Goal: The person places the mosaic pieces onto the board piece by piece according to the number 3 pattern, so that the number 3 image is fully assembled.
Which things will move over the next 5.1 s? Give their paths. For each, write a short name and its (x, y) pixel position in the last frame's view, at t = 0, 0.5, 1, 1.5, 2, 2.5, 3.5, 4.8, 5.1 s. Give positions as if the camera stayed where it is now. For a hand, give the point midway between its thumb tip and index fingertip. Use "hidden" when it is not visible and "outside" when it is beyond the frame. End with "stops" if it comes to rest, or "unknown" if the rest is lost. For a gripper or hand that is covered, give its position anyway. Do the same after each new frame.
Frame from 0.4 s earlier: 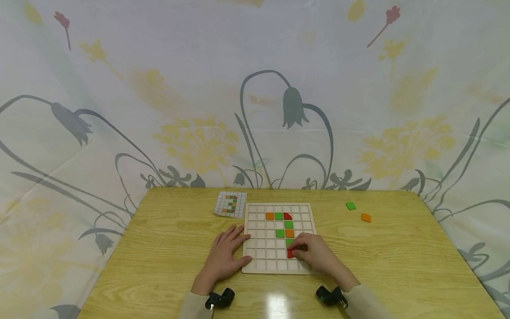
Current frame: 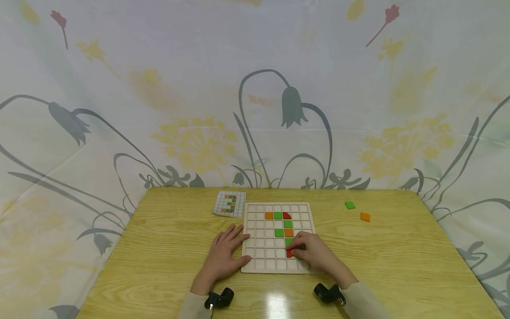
right hand: (290, 250) (290, 250) (291, 249) (299, 243) (320, 227) (345, 215) (361, 209) (349, 204) (350, 205)

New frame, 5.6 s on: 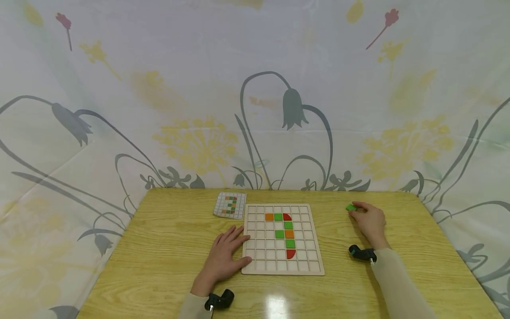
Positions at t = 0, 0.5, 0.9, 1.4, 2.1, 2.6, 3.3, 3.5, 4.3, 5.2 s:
green square tile: (351, 207) (356, 207) (350, 208) (339, 212) (306, 235) (291, 246) (281, 254) stops
right hand: (353, 205) (357, 205) (352, 207) (340, 212) (308, 235) (294, 248) (283, 254) stops

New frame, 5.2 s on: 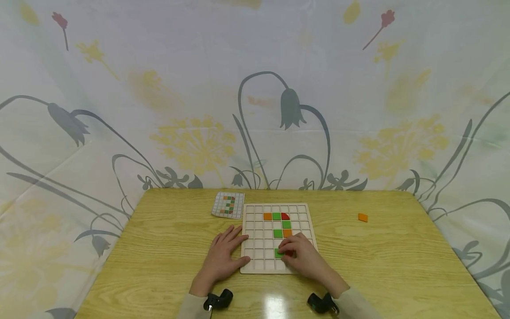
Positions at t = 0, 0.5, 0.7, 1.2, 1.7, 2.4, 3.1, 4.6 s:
orange square tile: (363, 217) (363, 217) (363, 217) (363, 217) (363, 217) (363, 218) (365, 221) (345, 226)
right hand: (281, 255) (286, 248) (291, 244) (308, 234) (333, 224) (359, 216) (362, 220) (341, 224)

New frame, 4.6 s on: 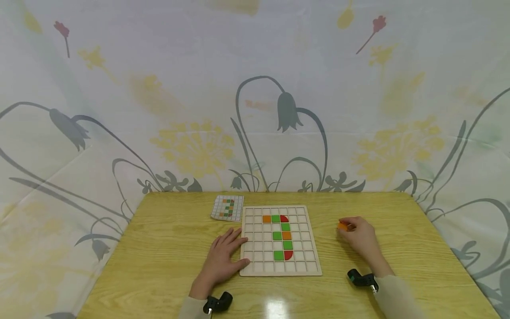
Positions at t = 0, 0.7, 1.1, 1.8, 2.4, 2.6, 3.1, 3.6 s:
orange square tile: (343, 227) (312, 238) (295, 245) (273, 252) (269, 255) stops
right hand: (340, 225) (309, 237) (292, 245) (271, 251) (268, 255) stops

